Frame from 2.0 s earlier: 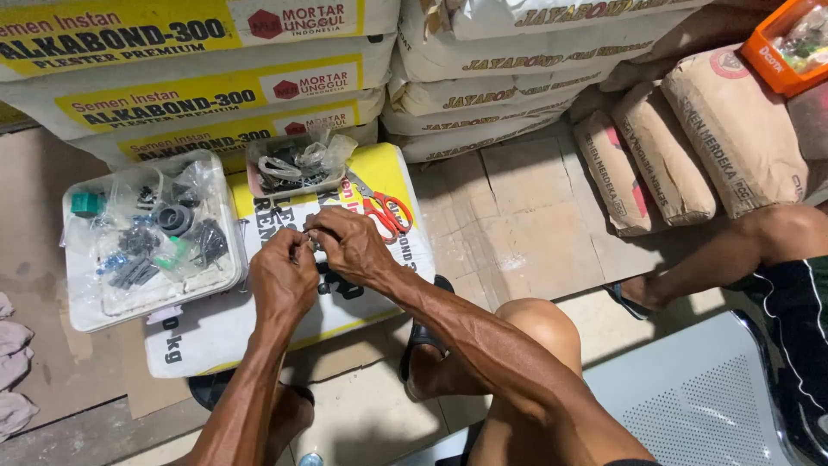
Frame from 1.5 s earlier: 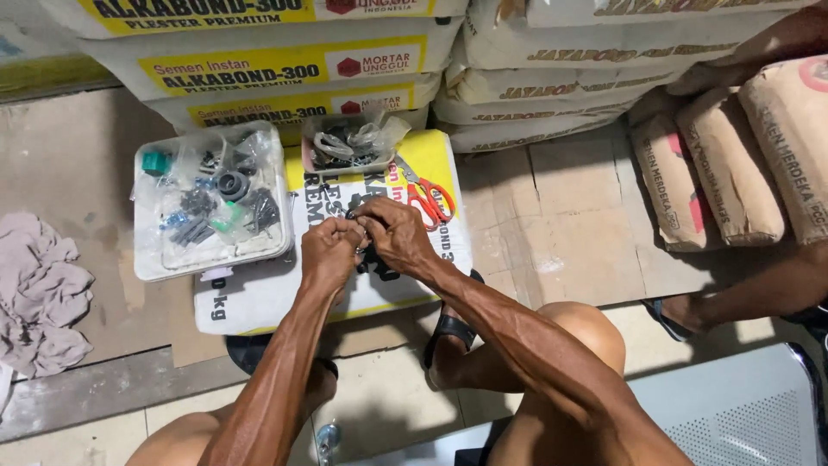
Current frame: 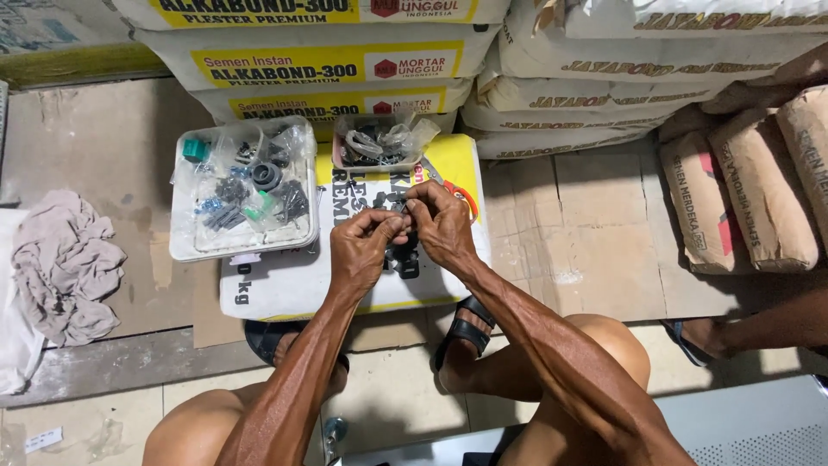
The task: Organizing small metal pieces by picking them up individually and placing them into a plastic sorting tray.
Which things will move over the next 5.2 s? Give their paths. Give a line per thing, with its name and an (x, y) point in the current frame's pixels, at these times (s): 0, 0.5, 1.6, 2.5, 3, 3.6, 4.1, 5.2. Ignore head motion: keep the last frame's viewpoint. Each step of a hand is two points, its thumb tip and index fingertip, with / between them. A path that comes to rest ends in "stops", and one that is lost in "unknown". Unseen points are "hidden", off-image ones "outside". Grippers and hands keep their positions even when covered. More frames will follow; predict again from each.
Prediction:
small metal screw with black washer: (404, 219) (399, 207) (396, 198) (363, 186) (333, 226) (311, 256) (332, 258) hidden
left hand: (402, 216)/(403, 216) (413, 213)/(391, 191) (399, 196)/(391, 192) (358, 182)/(363, 185) (337, 266)/(333, 271) (314, 259)/(306, 266) (339, 253)/(335, 263) (367, 239)/(369, 240)
right hand: (415, 201)/(405, 197) (411, 199)/(400, 194) (393, 214)/(390, 188) (374, 187)/(376, 179) (376, 212)/(372, 206) (371, 221)/(365, 221) (371, 218)/(359, 212) (409, 228)/(406, 226)

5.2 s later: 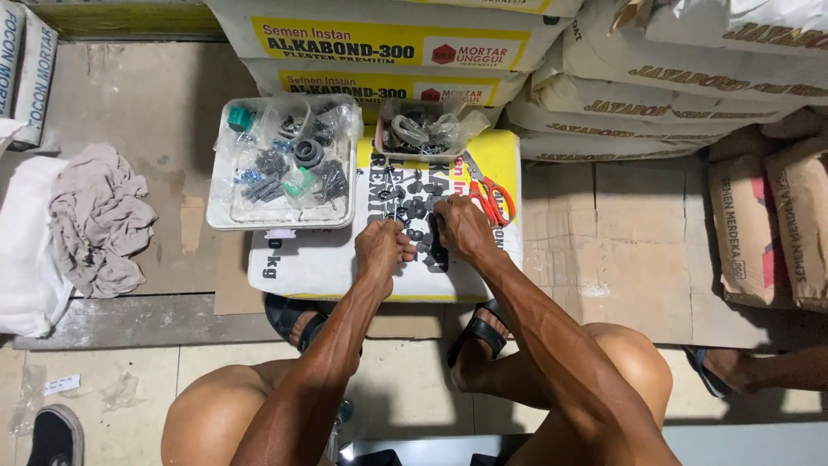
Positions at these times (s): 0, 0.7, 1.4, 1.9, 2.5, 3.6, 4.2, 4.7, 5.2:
left hand: (401, 228)/(402, 229) (433, 204)/(436, 202) (424, 198)/(421, 187) (417, 189)/(413, 178) (422, 194)/(424, 186) (426, 201)/(432, 196) (433, 216)/(445, 211) (417, 190)/(422, 183) (427, 185)/(430, 181)
right hand: (441, 221)/(438, 219) (442, 196)/(442, 194) (459, 174)/(447, 180) (443, 195)/(433, 197) (440, 205)/(431, 206) (443, 208)/(434, 213) (449, 213)/(444, 216) (434, 214)/(435, 186) (436, 209)/(435, 177)

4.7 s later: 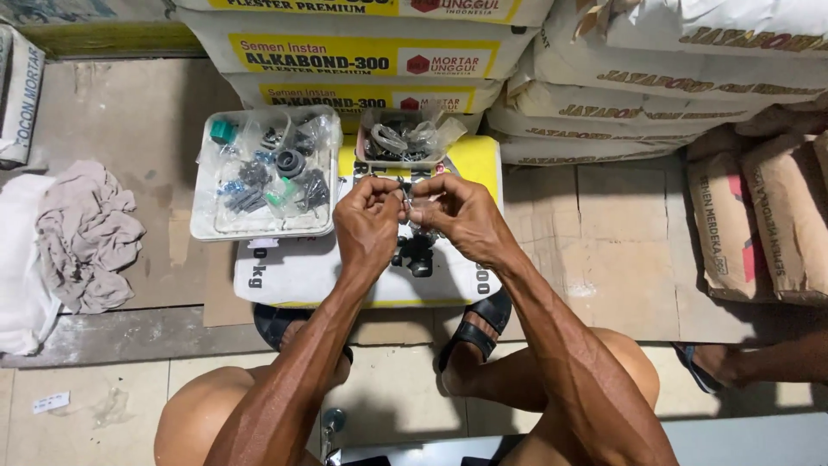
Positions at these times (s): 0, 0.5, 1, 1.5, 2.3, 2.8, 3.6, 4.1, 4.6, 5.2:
left hand: (394, 196)/(399, 188) (404, 190)/(407, 187) (412, 201)/(417, 201) (385, 234)/(386, 243) (377, 208)/(361, 189) (380, 207)/(364, 187) (380, 208)/(355, 183) (380, 212)/(356, 180) (370, 224)/(366, 208) (365, 224)/(366, 218)
right hand: (410, 219)/(411, 191) (412, 213)/(410, 182) (417, 203)/(418, 197) (414, 213)/(410, 202) (406, 233)/(399, 233) (407, 229)/(405, 230) (419, 230)/(407, 203) (419, 229)/(413, 209) (418, 227)/(412, 208) (426, 229)/(421, 225)

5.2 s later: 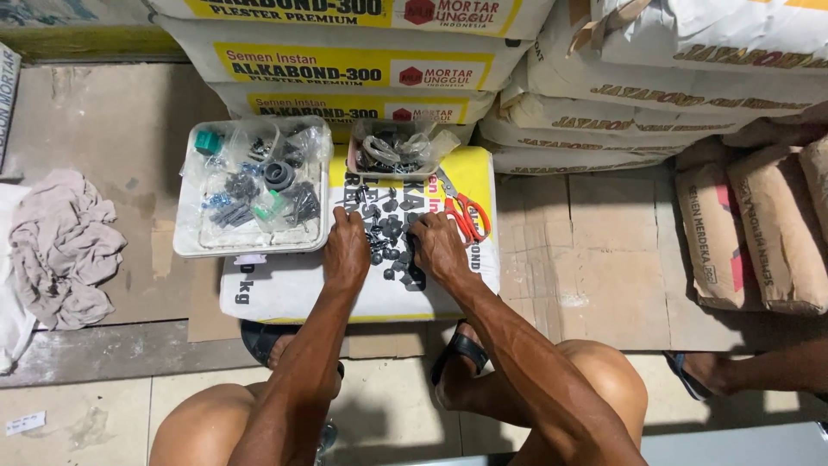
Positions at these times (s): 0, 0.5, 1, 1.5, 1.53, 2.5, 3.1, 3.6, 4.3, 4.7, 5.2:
left hand: (355, 237)/(357, 231) (358, 237)/(361, 228) (372, 219)/(365, 223) (384, 221)/(383, 224) (384, 220)/(383, 224) (403, 224)/(396, 229) (400, 233)/(405, 228) (398, 230)/(399, 227) (393, 227)/(400, 224) (419, 217)/(408, 198) (423, 235)/(406, 211)
right hand: (418, 242)/(413, 237) (402, 244)/(392, 230) (406, 244)/(400, 237) (409, 244)/(410, 239) (409, 241)/(410, 236) (417, 207)/(418, 200) (409, 211)/(411, 204) (410, 215)/(404, 209) (410, 219)/(399, 217) (422, 199)/(418, 192) (417, 213)/(411, 203)

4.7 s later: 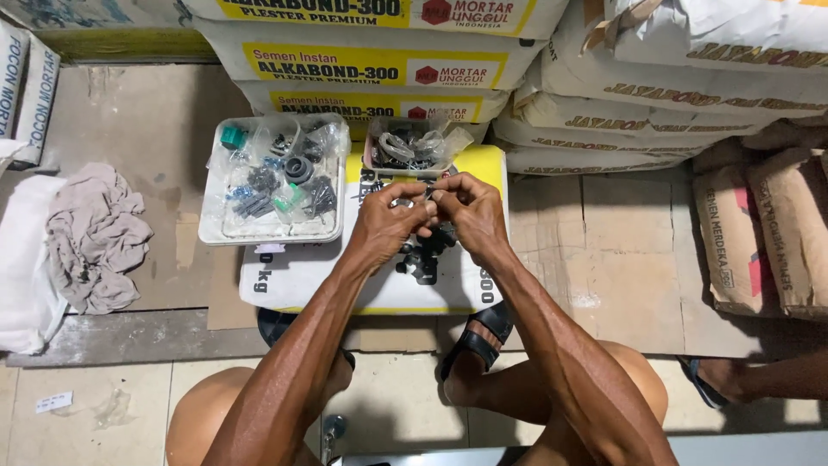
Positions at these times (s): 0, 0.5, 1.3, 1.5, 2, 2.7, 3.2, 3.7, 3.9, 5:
small metal screw: (430, 195) (424, 211) (427, 208) (423, 202) (424, 193) (404, 201) (408, 226) (417, 201) (417, 205) hidden
left hand: (433, 211)/(422, 193) (436, 228)/(420, 206) (435, 212)/(426, 202) (428, 206)/(421, 196) (421, 204)/(416, 192) (408, 200)/(398, 197) (411, 229)/(403, 223) (422, 202)/(413, 202) (421, 203)/(413, 208) (388, 236)/(386, 232)
right hand: (436, 194)/(432, 187) (431, 208)/(426, 198) (433, 210)/(427, 198) (430, 206)/(424, 193) (433, 202)/(427, 191) (419, 276)/(402, 262) (424, 237)/(415, 227) (423, 212)/(418, 193) (420, 212)/(416, 201) (431, 220)/(429, 212)

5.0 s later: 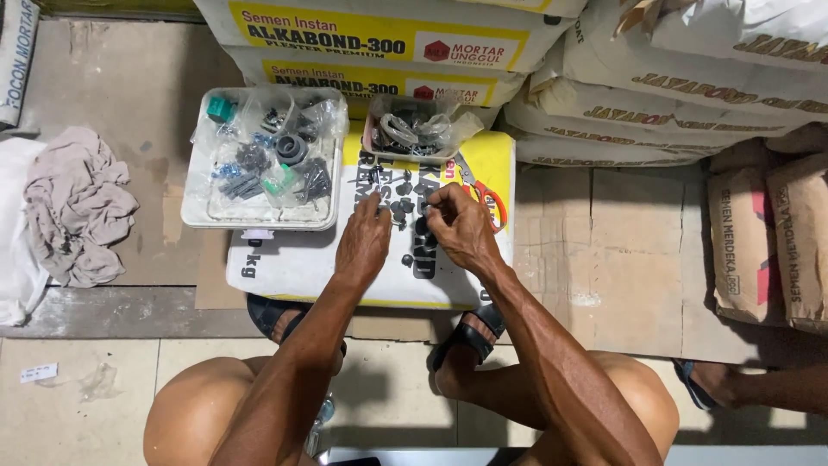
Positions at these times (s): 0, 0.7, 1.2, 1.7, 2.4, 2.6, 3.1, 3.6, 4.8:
small black rubber washer: hidden (417, 208) (407, 197) (401, 203) (403, 208) (402, 211) (404, 225) (413, 233) hidden
left hand: (386, 225)/(384, 220) (397, 236)/(404, 210) (407, 192)/(411, 200) (401, 195)/(405, 201) (403, 207)/(393, 209) (408, 213)/(392, 216) (407, 223)/(394, 225) (409, 237)/(399, 234) (381, 235)/(376, 233)
right hand: (434, 212)/(432, 204) (431, 213)/(418, 202) (409, 201)/(402, 193) (402, 205)/(396, 199) (403, 216)/(403, 211) (402, 221)/(404, 220) (413, 230)/(412, 229) (425, 232)/(424, 235) (461, 189)/(456, 198)

